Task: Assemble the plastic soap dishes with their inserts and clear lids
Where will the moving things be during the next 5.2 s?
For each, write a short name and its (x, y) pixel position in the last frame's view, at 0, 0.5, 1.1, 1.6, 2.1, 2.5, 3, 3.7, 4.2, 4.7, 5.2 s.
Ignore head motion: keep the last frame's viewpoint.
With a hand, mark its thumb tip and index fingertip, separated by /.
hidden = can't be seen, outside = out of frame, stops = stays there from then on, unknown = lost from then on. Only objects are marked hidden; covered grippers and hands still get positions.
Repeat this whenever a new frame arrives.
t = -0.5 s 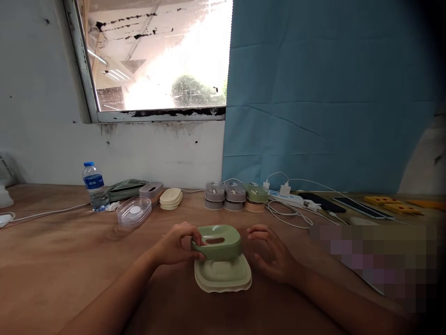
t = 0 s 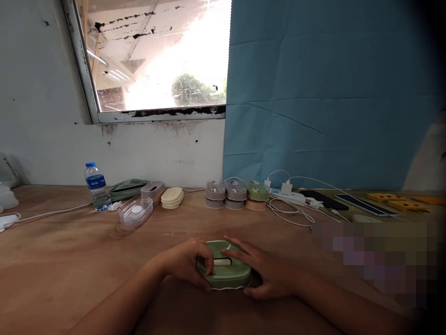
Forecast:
green slotted soap dish insert: (223, 263) (224, 257) (224, 254) (222, 255) (223, 254) (226, 254) (226, 254) (223, 255) (223, 257) (226, 260) (189, 222)
cream soap dish base: (224, 287) (223, 279) (223, 275) (221, 275) (221, 276) (221, 276) (220, 276) (221, 276) (221, 276) (223, 281) (187, 237)
clear lid with round sticker: (136, 210) (136, 210) (137, 209) (173, 197) (213, 214) (231, 230) (224, 235) (221, 243) (222, 246) (226, 250) (191, 215)
left hand: (211, 292)/(207, 276) (172, 216)/(174, 211) (139, 212)/(141, 209) (161, 195)/(152, 197) (195, 216)/(186, 217) (227, 265)/(211, 262) (196, 223)/(194, 218) (201, 237)/(199, 233) (204, 239)/(199, 237) (204, 237)/(201, 236) (154, 208)/(149, 209)
right hand: (250, 296)/(225, 248) (247, 287)/(226, 245) (247, 282)/(227, 244) (243, 283)/(226, 241) (241, 257)/(238, 228) (230, 268)/(239, 226) (238, 265)/(234, 228) (239, 267)/(225, 236) (243, 283)/(226, 238) (257, 280)/(229, 244) (191, 238)/(190, 218)

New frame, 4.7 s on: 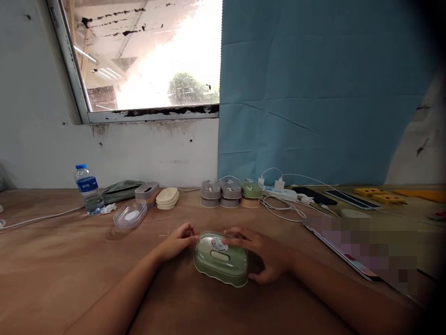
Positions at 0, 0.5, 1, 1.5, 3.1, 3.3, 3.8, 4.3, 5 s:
green slotted soap dish insert: (221, 259) (184, 222) (188, 196) stops
cream soap dish base: (218, 279) (183, 237) hidden hidden hidden hidden hidden hidden hidden
clear lid with round sticker: (221, 248) (186, 215) (188, 192) stops
cream soap dish base: (167, 195) (167, 195) (167, 195) (167, 194) (214, 258) (214, 258) (215, 275) stops
grey slotted soap dish insert: (147, 189) (147, 189) (147, 189) (147, 189) (153, 187) (155, 179) (216, 251) (215, 255) (215, 255)
clear lid with round sticker: (130, 215) (130, 215) (130, 215) (130, 215) (130, 215) (130, 215) (130, 215) (130, 215) (138, 211)
left hand: (199, 237)/(196, 236) (148, 209)/(143, 210) (143, 210)/(139, 212) (164, 208)/(166, 200) (152, 193)/(152, 187) (158, 185)/(154, 177) (195, 267)/(201, 247) (174, 231)/(178, 221) (140, 209)/(139, 204)
right hand: (251, 277)/(224, 242) (187, 238)/(185, 218) (184, 204)/(186, 197) (195, 247)/(189, 240) (241, 275)/(234, 270) (242, 274)/(232, 265) (242, 277)/(227, 244) (245, 278)/(226, 252) (244, 277)/(226, 249)

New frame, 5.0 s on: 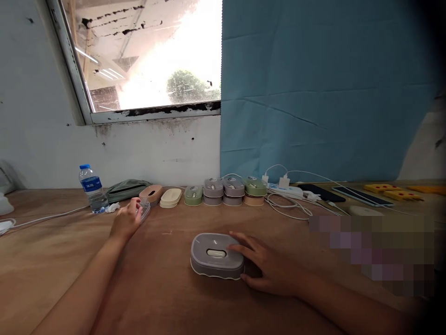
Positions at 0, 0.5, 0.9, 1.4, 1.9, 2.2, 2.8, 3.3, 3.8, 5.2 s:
clear lid with round sticker: (141, 210) (198, 221) (208, 212) (225, 231) (220, 242) (220, 245) (215, 235) (207, 220) (220, 227) (216, 247)
left hand: (142, 208)/(142, 203) (177, 214)/(172, 209) (194, 230)/(188, 226) (205, 242)/(204, 236) (193, 224)/(197, 231) (194, 225)/(198, 232) (188, 229)/(195, 216) (204, 247)/(200, 229) (187, 227)/(187, 219) (200, 253)/(200, 225)
right hand: (248, 276)/(229, 248) (241, 265)/(228, 236) (237, 271)/(228, 234) (232, 272)/(233, 218) (241, 269)/(226, 227) (240, 272)/(224, 229) (232, 265)/(226, 223) (235, 261)/(232, 219) (234, 264)/(228, 220) (238, 281)/(223, 241)

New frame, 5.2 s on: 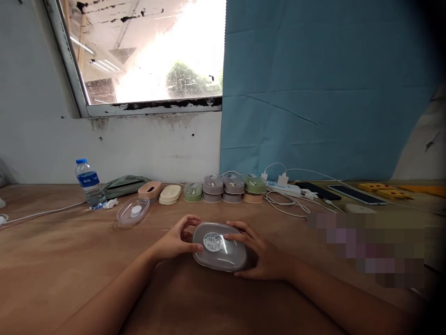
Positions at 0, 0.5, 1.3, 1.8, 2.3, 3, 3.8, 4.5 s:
grey slotted soap dish insert: (220, 250) (207, 242) (192, 182) stops
clear lid with round sticker: (218, 244) (206, 235) (192, 177) stops
cream soap dish base: (170, 192) (170, 192) (170, 192) (170, 192) (171, 188) (173, 182) (217, 250) (224, 250)
pink slotted soap dish insert: (150, 190) (150, 190) (150, 190) (150, 190) (150, 190) (150, 190) (156, 188) (203, 211)
left hand: (202, 249)/(202, 222) (192, 227)/(198, 223) (186, 175)/(185, 178) (190, 177)/(188, 182) unknown
right hand: (240, 277)/(225, 237) (235, 259)/(225, 222) (237, 264)/(226, 245) (237, 263)/(227, 247) (236, 263)/(225, 245) (237, 259)/(226, 233) (239, 270)/(234, 263) (239, 268)/(233, 233)

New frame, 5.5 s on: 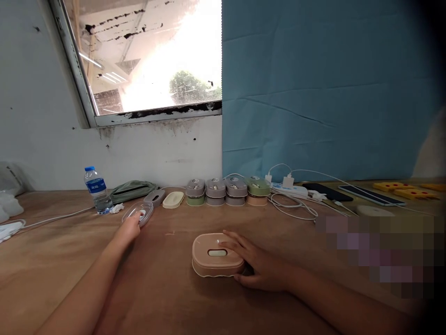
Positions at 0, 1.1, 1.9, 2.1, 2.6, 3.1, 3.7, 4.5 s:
cream soap dish base: (217, 274) (216, 274) (216, 274) (217, 274) (215, 277) (214, 279) (219, 282) (220, 285)
pink slotted soap dish insert: (217, 254) (218, 254) (217, 254) (217, 254) (216, 258) (216, 259) (220, 260) (222, 262)
clear lid with round sticker: hidden (199, 221) (239, 233) (220, 234) (215, 246) (215, 247) (219, 248) (220, 251)
cream soap dish base: (173, 199) (173, 199) (173, 199) (173, 199) (173, 199) (173, 199) (176, 204) (207, 227)
right hand: (242, 278)/(221, 244) (241, 267)/(224, 242) (233, 263)/(237, 219) (232, 262)/(228, 224) (232, 282)/(219, 238) (235, 288)/(218, 240) (243, 292)/(224, 242) (245, 287)/(225, 242)

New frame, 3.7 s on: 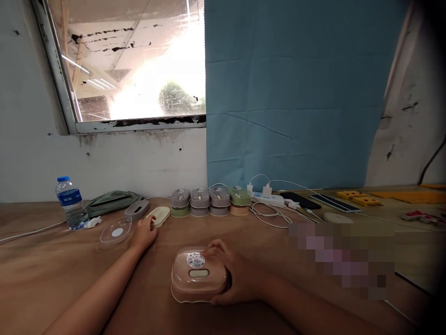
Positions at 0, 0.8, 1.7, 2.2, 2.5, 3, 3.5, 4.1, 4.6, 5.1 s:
cream soap dish base: (197, 301) (198, 304) (201, 314) (194, 321) (158, 283) hidden hidden hidden hidden hidden
pink slotted soap dish insert: (199, 276) (200, 278) (202, 286) (191, 293) (145, 278) (159, 207) stops
clear lid with round sticker: (197, 263) (199, 266) (201, 273) (190, 280) (142, 270) (159, 203) stops
cream soap dish base: (159, 217) (187, 241) (201, 242) (201, 242) (201, 244) (203, 243) (201, 242) (200, 240) (203, 244) (213, 229)
grey slotted soap dish insert: (137, 209) (137, 209) (137, 209) (137, 209) (137, 209) (137, 209) (137, 209) (142, 203) (142, 177) (170, 252)
left hand: (154, 229)/(157, 221) (170, 257)/(179, 249) (176, 315)/(185, 249) (168, 329)/(186, 275) (138, 301)/(142, 270) (166, 215)/(158, 206) (169, 211)/(163, 201) (144, 212)/(142, 212) (141, 187)/(141, 187) (164, 266)/(172, 263)
right hand: (220, 310)/(204, 256) (222, 304)/(205, 256) (229, 325)/(205, 264) (225, 322)/(201, 259) (217, 308)/(201, 263) (216, 293)/(205, 268) (219, 281)/(206, 248) (221, 259)/(211, 245) (222, 253)/(214, 240) (227, 235)/(226, 234)

